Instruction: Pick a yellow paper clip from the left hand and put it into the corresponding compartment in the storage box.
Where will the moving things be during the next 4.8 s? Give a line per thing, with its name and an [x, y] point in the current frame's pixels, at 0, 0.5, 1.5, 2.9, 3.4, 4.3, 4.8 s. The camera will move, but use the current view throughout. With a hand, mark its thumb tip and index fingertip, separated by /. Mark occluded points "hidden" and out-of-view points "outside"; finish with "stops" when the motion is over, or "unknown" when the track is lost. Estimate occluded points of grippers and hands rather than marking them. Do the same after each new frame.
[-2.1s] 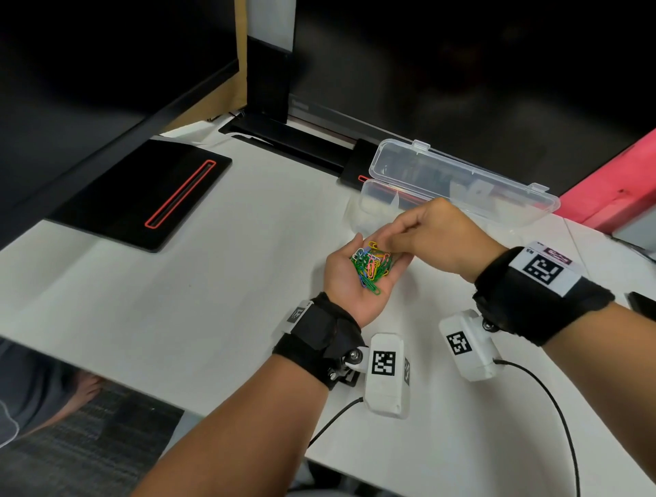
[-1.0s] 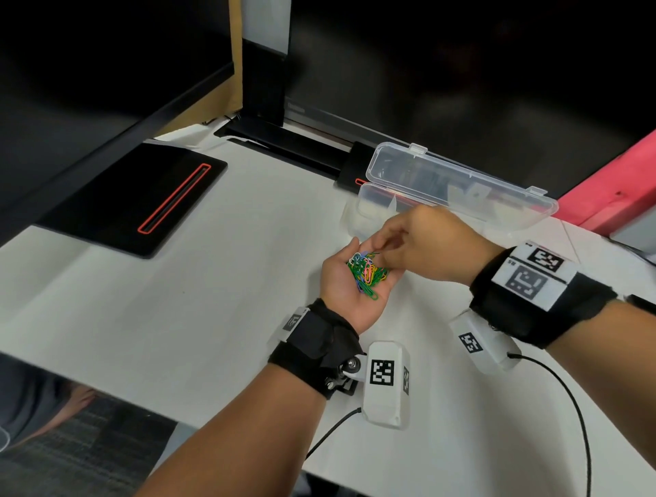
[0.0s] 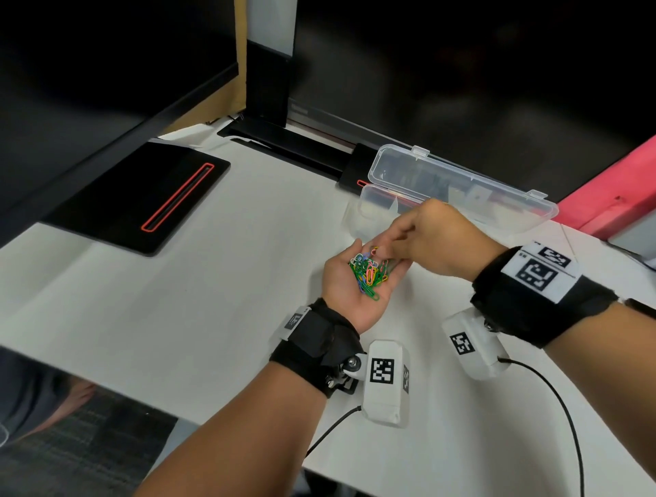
bunch of yellow paper clips: hidden [445, 227] hidden hidden hidden hidden [433, 238]
left hand: [363, 246]/[400, 237] [362, 241]/[395, 235] [356, 242]/[389, 233] stops
right hand: [376, 251]/[376, 251] [431, 219]/[445, 228] [384, 276]/[371, 271] [385, 231]/[391, 257] [373, 269]/[362, 262] [376, 272]/[373, 267] [423, 228]/[434, 235]

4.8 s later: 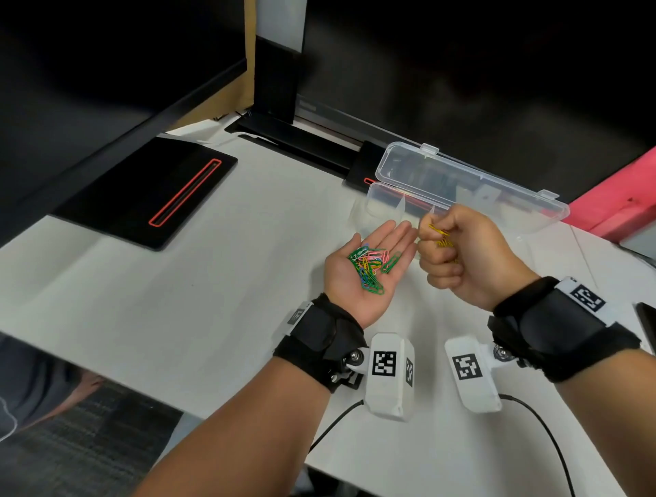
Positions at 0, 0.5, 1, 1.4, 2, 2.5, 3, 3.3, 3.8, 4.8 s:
bunch of mixed-color paper clips: [370, 266] [371, 267] [371, 272] [367, 264] [354, 260] [355, 259] [354, 259] [354, 262] [384, 286] [385, 307]
bunch of yellow paper clips: [442, 237] [445, 238] [448, 240] [450, 241] [433, 262] hidden hidden hidden hidden [487, 304]
left hand: [363, 238]/[397, 230] [363, 238]/[396, 231] [361, 242]/[392, 233] [355, 236]/[389, 224] [340, 234]/[369, 217] [341, 234]/[373, 221] [345, 236]/[378, 221] [349, 235]/[381, 222] [379, 258]/[414, 250] [385, 278]/[419, 277]
right hand: [431, 227]/[442, 234] [412, 209]/[443, 236] [371, 256]/[366, 257] [436, 219]/[455, 239] [417, 213]/[404, 251] [363, 279]/[386, 294] [372, 258]/[366, 254] [364, 263]/[361, 258] [403, 283]/[398, 285] [489, 289]/[495, 308]

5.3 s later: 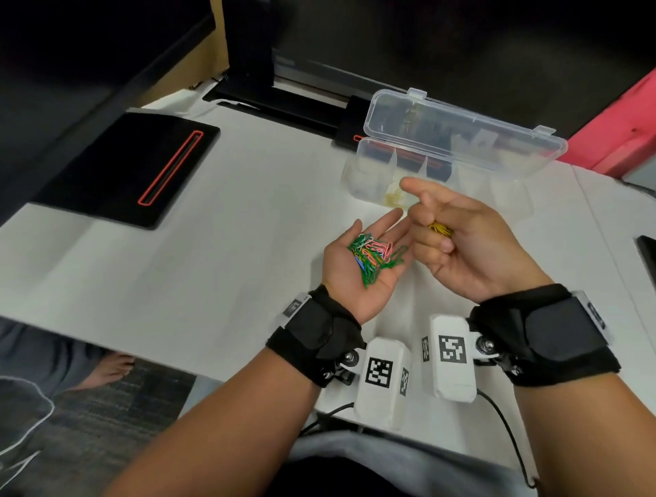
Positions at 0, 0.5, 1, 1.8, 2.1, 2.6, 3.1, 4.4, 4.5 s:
bunch of mixed-color paper clips: [373, 256] [368, 256] [363, 256] [370, 253] [370, 252] [371, 251] [358, 246] stops
left hand: [364, 223]/[399, 218] [361, 230]/[398, 225] [365, 228]/[384, 232] [359, 227]/[392, 219] [360, 225]/[394, 215] [359, 219]/[396, 208] [349, 219]/[382, 204] [352, 223]/[385, 212] [352, 223]/[386, 211]
right hand: [424, 198]/[403, 188] [366, 265]/[346, 247] [369, 256]/[358, 244] [380, 238]/[368, 239] [384, 228]/[377, 230] [421, 176]/[439, 208] [373, 258]/[381, 262] [368, 247]/[359, 247] [372, 247]/[364, 250]

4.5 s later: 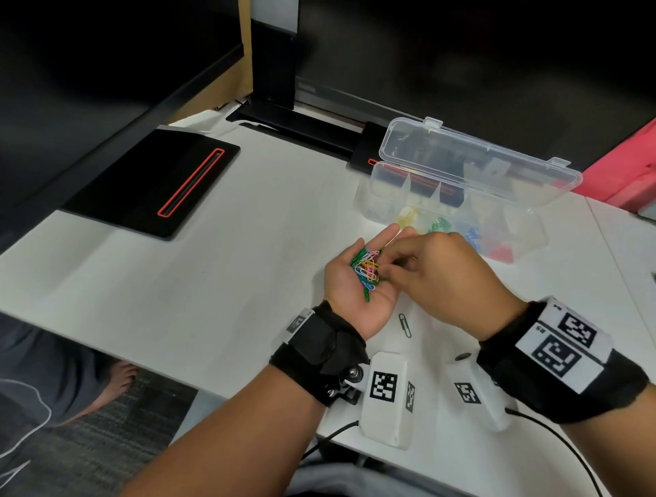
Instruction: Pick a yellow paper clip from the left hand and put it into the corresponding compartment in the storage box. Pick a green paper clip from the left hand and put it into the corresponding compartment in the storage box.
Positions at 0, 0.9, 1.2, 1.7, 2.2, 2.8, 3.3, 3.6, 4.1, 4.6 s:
bunch of mixed-color paper clips: [366, 270] [337, 232] [330, 229] [329, 229] [328, 229] [350, 240] [362, 269] stops
bunch of yellow paper clips: hidden [456, 206] [446, 193] [432, 174] [410, 217] stops
left hand: [364, 244]/[399, 234] [333, 210]/[362, 195] [324, 206]/[352, 194] [323, 206]/[352, 193] [322, 210]/[350, 198] [346, 216]/[377, 208] [354, 243]/[390, 235] stops
right hand: [384, 269]/[376, 272] [461, 159]/[466, 188] [431, 113]/[442, 140] [434, 122]/[430, 163] [411, 162]/[418, 189] [410, 328]/[402, 318] [460, 264]/[461, 263] [373, 280]/[380, 262] [382, 275]/[388, 265] [377, 276]/[385, 280]

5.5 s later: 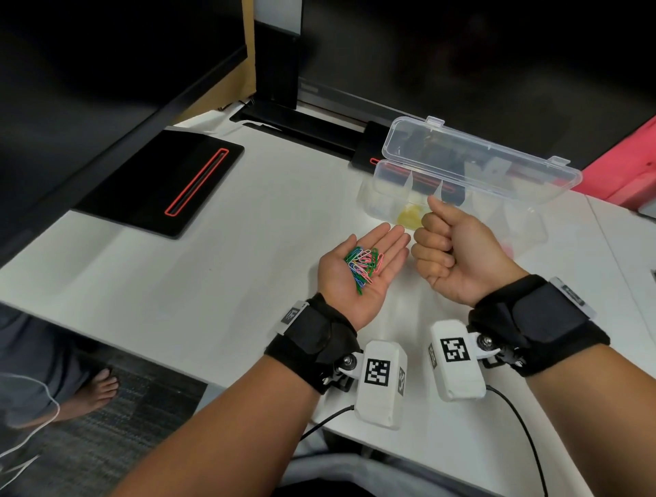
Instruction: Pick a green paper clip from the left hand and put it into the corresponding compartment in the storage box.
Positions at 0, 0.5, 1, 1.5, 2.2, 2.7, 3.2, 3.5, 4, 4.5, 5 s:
bunch of green paper clips: hidden [425, 235] [423, 235] [420, 235] [416, 259] hidden hidden hidden hidden [434, 223] hidden
left hand: [358, 240]/[391, 233] [354, 239]/[385, 230] [351, 238]/[384, 229] [354, 237]/[385, 229] [355, 236]/[385, 230] [355, 238]/[388, 231] [360, 234]/[391, 226] [355, 237]/[385, 234] [356, 236]/[390, 230] [352, 231]/[384, 221] [347, 229]/[378, 217]
right hand: [429, 197]/[447, 232] [409, 234]/[391, 244] [370, 268]/[371, 259] [404, 228]/[412, 236] [398, 229]/[373, 240] [371, 255]/[376, 264] [401, 225]/[383, 237] [361, 254]/[353, 252] [366, 254]/[366, 247] [425, 210]/[439, 233] [403, 210]/[381, 223]

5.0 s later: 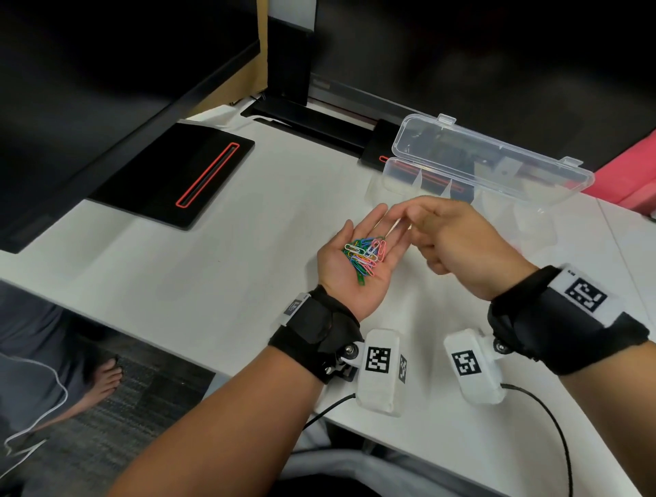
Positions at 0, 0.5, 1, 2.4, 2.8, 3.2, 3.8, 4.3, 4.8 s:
bunch of mixed-color paper clips: [365, 256] [365, 260] [367, 263] [367, 263] [367, 263] [372, 265] [370, 267] [369, 265] [372, 270]
bunch of green paper clips: hidden hidden hidden [449, 215] [443, 225] [443, 217] [442, 206] [442, 197] hidden
left hand: [355, 225]/[387, 213] [355, 229]/[386, 218] [356, 228]/[389, 220] [354, 226]/[392, 219] [355, 227]/[391, 220] [357, 225]/[394, 223] [355, 227]/[398, 222] [355, 223]/[399, 224] [357, 227]/[393, 225]
right hand: [412, 207]/[390, 219] [384, 248]/[375, 239] [386, 253]/[383, 251] [439, 185]/[460, 207] [427, 205]/[433, 195] [375, 201]/[372, 226] [365, 248]/[360, 246] [428, 173]/[439, 191] [360, 253]/[354, 252]

